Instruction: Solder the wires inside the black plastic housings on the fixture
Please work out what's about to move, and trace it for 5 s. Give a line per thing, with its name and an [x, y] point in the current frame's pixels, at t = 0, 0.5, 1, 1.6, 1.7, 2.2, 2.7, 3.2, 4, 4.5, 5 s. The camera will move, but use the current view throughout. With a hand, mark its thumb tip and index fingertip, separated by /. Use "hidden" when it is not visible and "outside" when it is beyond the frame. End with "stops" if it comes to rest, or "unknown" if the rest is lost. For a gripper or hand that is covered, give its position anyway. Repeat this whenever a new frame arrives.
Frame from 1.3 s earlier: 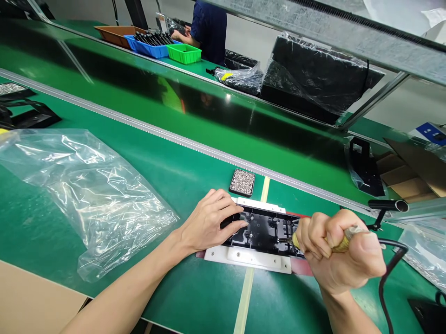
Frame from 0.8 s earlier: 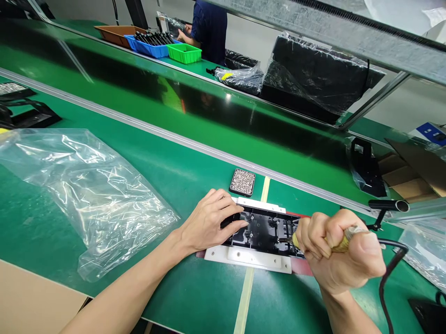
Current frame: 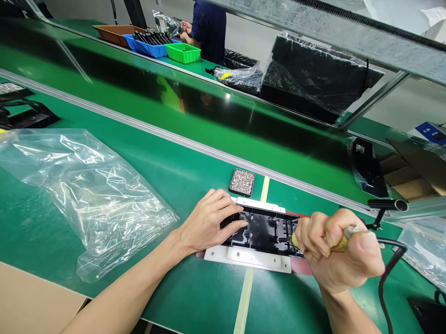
yellow-handled soldering iron: [329, 242] [329, 242] [328, 241] [327, 242] [327, 241] [327, 241] [326, 240] [320, 239] [343, 238] [330, 238] [330, 238]
right hand: [363, 231]/[336, 248] [362, 229]/[334, 246] [363, 228]/[334, 247] [357, 227]/[330, 245] [357, 227]/[330, 245] [360, 228]/[331, 245] [357, 226]/[331, 244] [346, 223]/[325, 242] [389, 219]/[354, 242] [367, 217]/[338, 242] [365, 220]/[335, 244]

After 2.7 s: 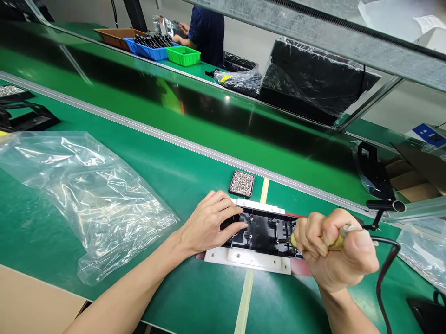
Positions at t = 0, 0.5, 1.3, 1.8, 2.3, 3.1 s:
yellow-handled soldering iron: [325, 241] [319, 240] [342, 239] [329, 239] stops
right hand: [356, 227]/[330, 246] [345, 224]/[325, 243] [387, 220]/[353, 243] [366, 218]/[338, 243] [364, 221]/[335, 245] [364, 217]/[334, 243]

